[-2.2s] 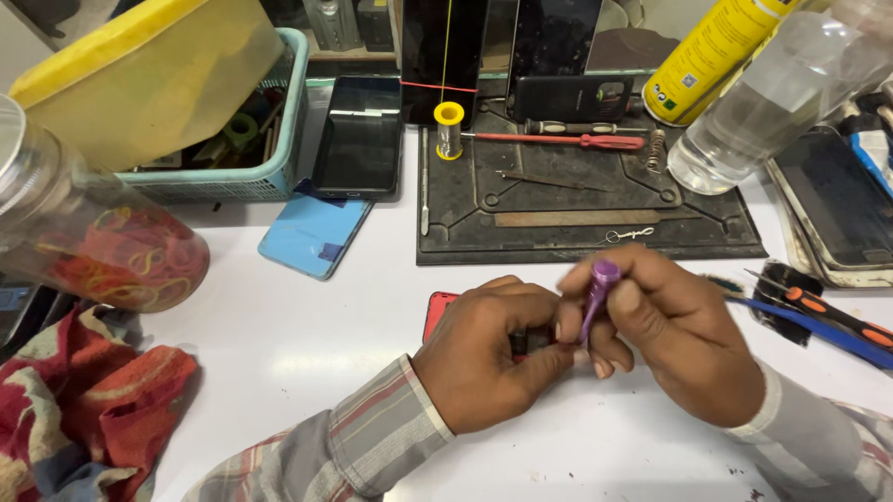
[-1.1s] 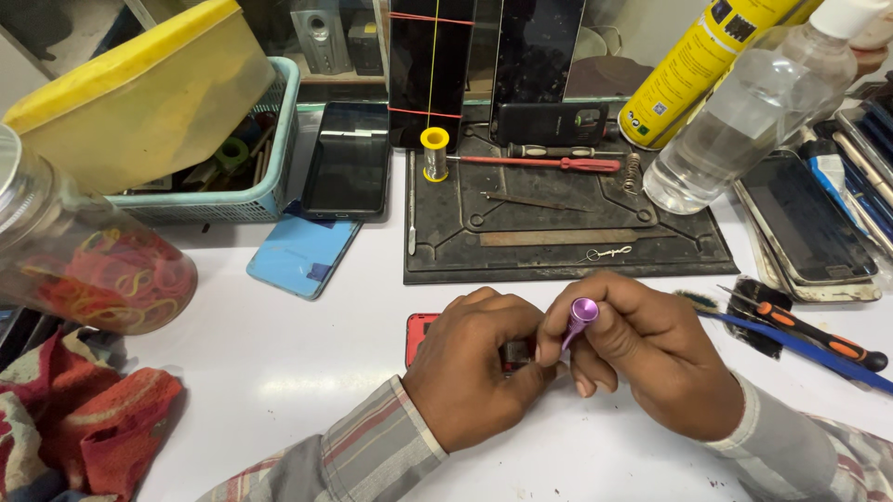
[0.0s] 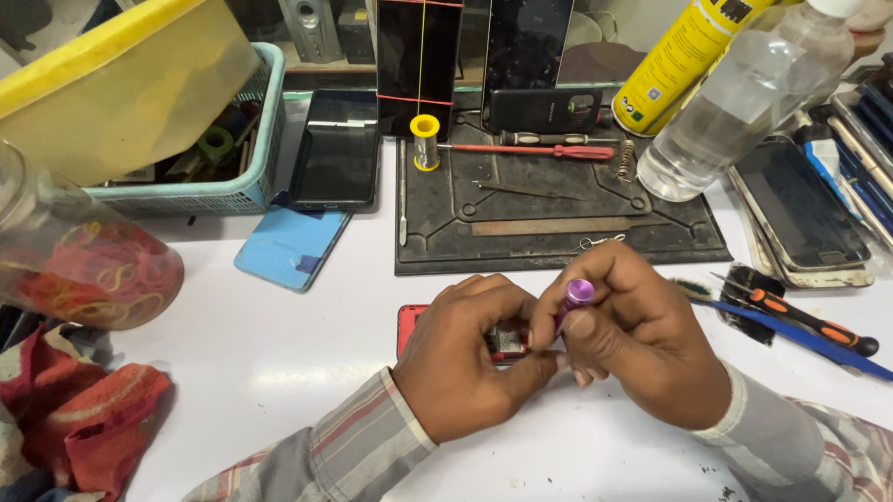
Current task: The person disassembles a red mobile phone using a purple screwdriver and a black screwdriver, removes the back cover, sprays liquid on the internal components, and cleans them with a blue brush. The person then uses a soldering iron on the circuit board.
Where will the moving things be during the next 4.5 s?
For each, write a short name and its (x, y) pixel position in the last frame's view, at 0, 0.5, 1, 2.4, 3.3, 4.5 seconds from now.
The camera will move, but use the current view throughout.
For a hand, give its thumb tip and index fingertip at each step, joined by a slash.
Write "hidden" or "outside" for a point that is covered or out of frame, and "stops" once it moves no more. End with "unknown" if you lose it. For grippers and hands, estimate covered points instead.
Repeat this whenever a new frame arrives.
red mobile phone: (481, 339) (483, 336) (481, 337) (476, 334) (457, 310) (466, 366)
purple screwdriver: (569, 310) (570, 313) (567, 306) (609, 273) (567, 262) (552, 239)
left hand: (550, 366)/(528, 342) (553, 360)/(541, 339) (551, 358)/(531, 340) (499, 355)/(514, 294) (483, 309)/(461, 289) (493, 351)/(487, 306)
right hand: (576, 318)/(567, 306) (587, 303)/(553, 314) (597, 303)/(552, 285) (647, 266)/(615, 252) (579, 277)/(566, 266) (541, 247)/(541, 235)

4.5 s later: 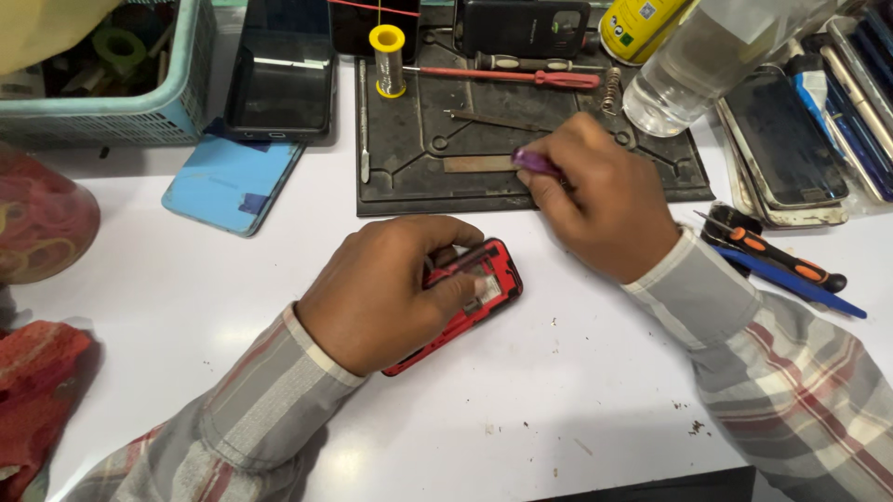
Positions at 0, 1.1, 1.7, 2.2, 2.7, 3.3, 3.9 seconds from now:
red mobile phone: (451, 307) (452, 299) (456, 302) (460, 308) (486, 311) (481, 323) (486, 324)
purple screwdriver: (544, 167) (566, 207) (554, 216) (540, 234) (538, 225) (540, 227) (546, 224)
left hand: (481, 289)/(473, 243) (492, 334)/(481, 265) (496, 337)/(491, 280) (494, 342)/(480, 293) (523, 292)/(522, 275) (530, 274)/(521, 260) (532, 278)/(518, 258)
right hand: (532, 176)/(531, 163) (543, 217)/(525, 203) (520, 239)/(517, 200) (535, 251)/(533, 241) (542, 234)/(501, 236) (569, 217)/(523, 227) (558, 229)/(537, 219)

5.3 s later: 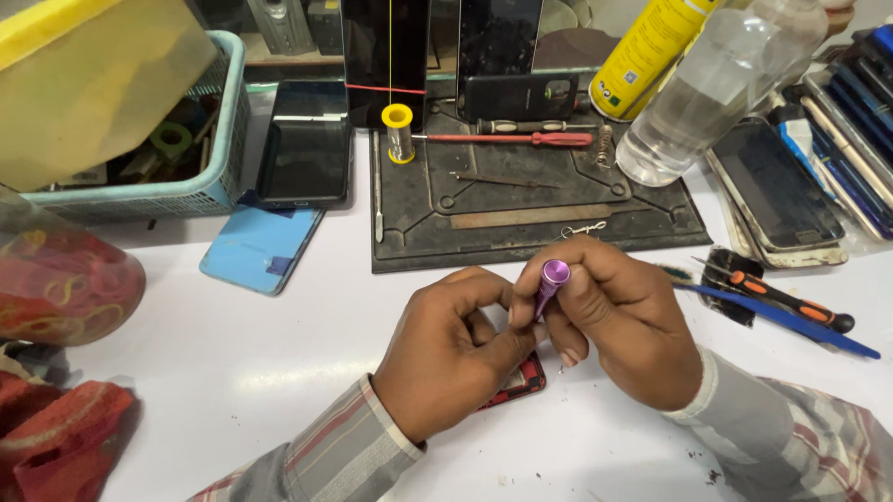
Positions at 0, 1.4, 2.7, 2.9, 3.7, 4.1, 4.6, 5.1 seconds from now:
red mobile phone: (495, 376) (493, 383) (479, 385) (470, 385) stops
purple screwdriver: (547, 290) (563, 280) (597, 250) (638, 228) (547, 297) (538, 298) (549, 241) (549, 233)
left hand: (535, 337)/(527, 322) (527, 335)/(528, 322) (514, 340)/(508, 324) (499, 320)/(500, 316) (504, 301)/(516, 323) (498, 298)/(508, 315) (484, 294)/(471, 305) (494, 423)/(456, 338)
right hand: (571, 276)/(530, 284) (552, 289)/(560, 260) (648, 232)/(617, 225) (680, 206)/(654, 201) (523, 316)/(523, 296) (515, 313)/(507, 291) (540, 250)/(555, 246) (543, 242)/(535, 221)

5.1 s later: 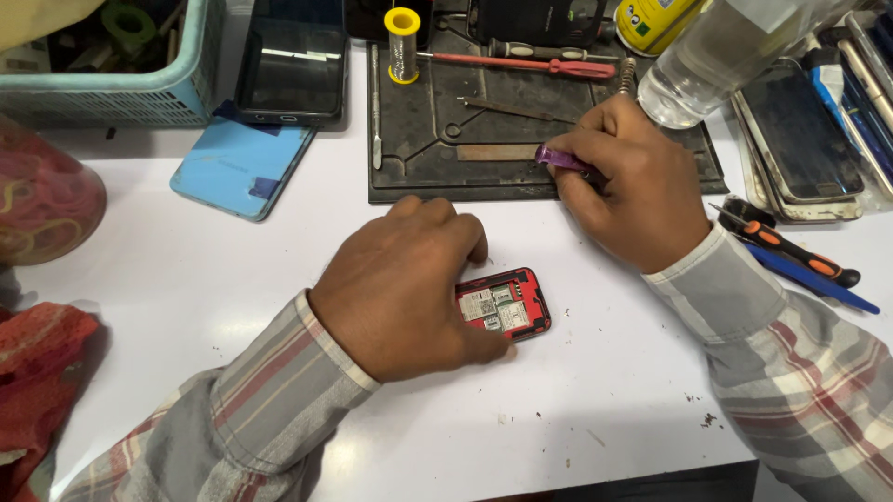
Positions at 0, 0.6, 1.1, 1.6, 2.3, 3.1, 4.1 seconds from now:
red mobile phone: (473, 315) (467, 262) (547, 213) (538, 228) (505, 259) (501, 263) (502, 266)
purple screwdriver: (568, 162) (559, 233) (649, 138) (634, 158) (660, 159) (598, 251) (587, 255)
left hand: (501, 357)/(462, 270) (497, 299)/(473, 214) (480, 231)/(488, 179) (482, 230)/(491, 194) (493, 281)/(483, 226) (491, 293)/(487, 241) (486, 295)/(488, 243)
right hand: (560, 171)/(553, 148) (524, 254)/(521, 242) (635, 167)/(612, 168) (619, 182)/(595, 189) (667, 156)/(635, 147) (555, 278)/(562, 236) (587, 269)/(573, 242)

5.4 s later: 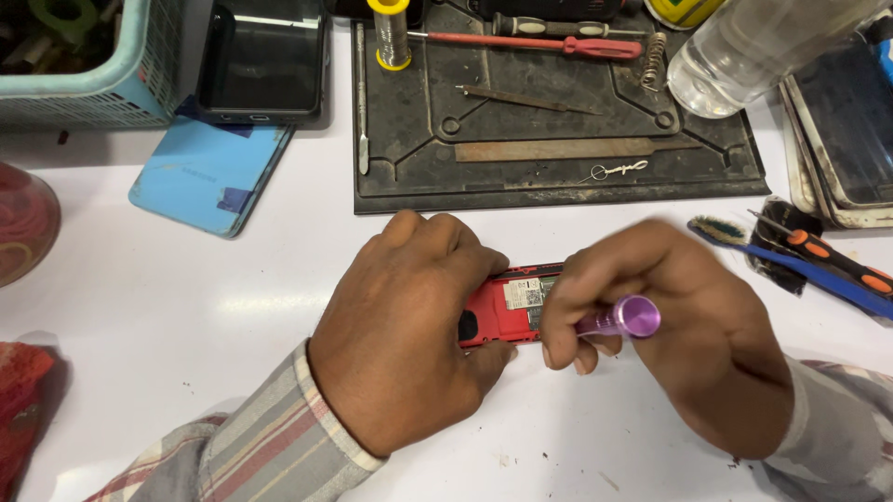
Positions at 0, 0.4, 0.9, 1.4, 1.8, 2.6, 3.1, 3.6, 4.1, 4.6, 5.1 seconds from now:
red mobile phone: (519, 304) (517, 304) (518, 303) (520, 303) (522, 312) (523, 317) (522, 318) (524, 317) (530, 325) stops
purple screwdriver: (608, 321) (614, 315) (622, 300) (666, 261) (637, 227) (598, 254) (613, 240) (617, 247) (605, 245) (601, 238) (607, 229)
left hand: (501, 349)/(500, 281) (499, 345)/(498, 283) (498, 346)/(498, 282) (496, 345)/(496, 278) (501, 352)/(503, 291) (499, 357)/(503, 296) (496, 358)/(501, 294) (514, 354)/(517, 280) (539, 291)/(557, 256) (556, 296)/(563, 252) (557, 289)/(554, 253)
right hand: (655, 307)/(590, 291) (646, 314)/(574, 311) (633, 336)/(606, 275) (710, 265)/(666, 228) (659, 224)/(660, 186) (595, 266)/(577, 240) (620, 268)/(645, 207) (640, 255)/(636, 201) (666, 231)/(592, 222) (660, 231)/(604, 211) (661, 220)/(604, 202)

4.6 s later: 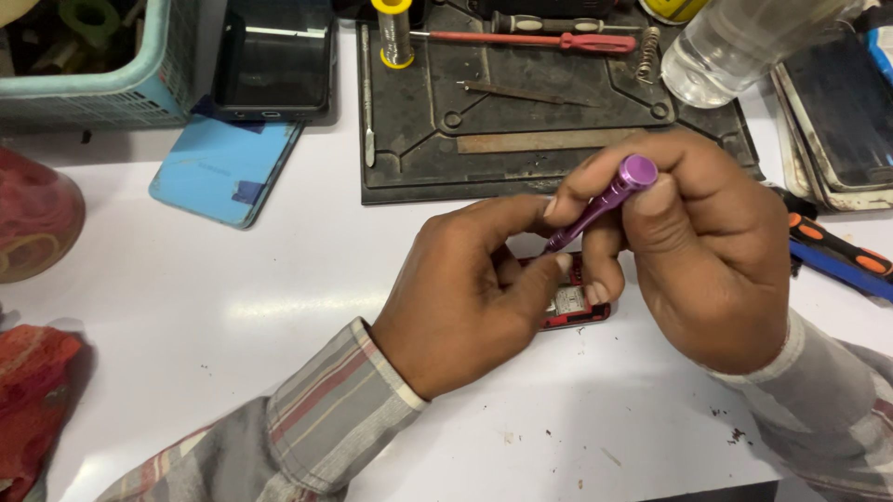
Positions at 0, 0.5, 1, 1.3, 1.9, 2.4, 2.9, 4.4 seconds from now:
purple screwdriver: (597, 209) (603, 200) (607, 200) (605, 201) (607, 204) (667, 172) (635, 191) (570, 248)
left hand: (556, 269)/(562, 227) (557, 262)/(553, 229) (562, 258)/(552, 239) (561, 275)/(554, 228) (567, 257)/(557, 239) (538, 279)/(525, 219) (517, 345)/(488, 279) (509, 340)/(481, 276)
right hand: (652, 198)/(600, 185) (652, 187)/(600, 175) (657, 189)/(601, 168) (656, 185)/(632, 159) (665, 198)/(606, 161) (744, 153)/(696, 127) (580, 212)/(583, 181) (563, 270)/(552, 249)

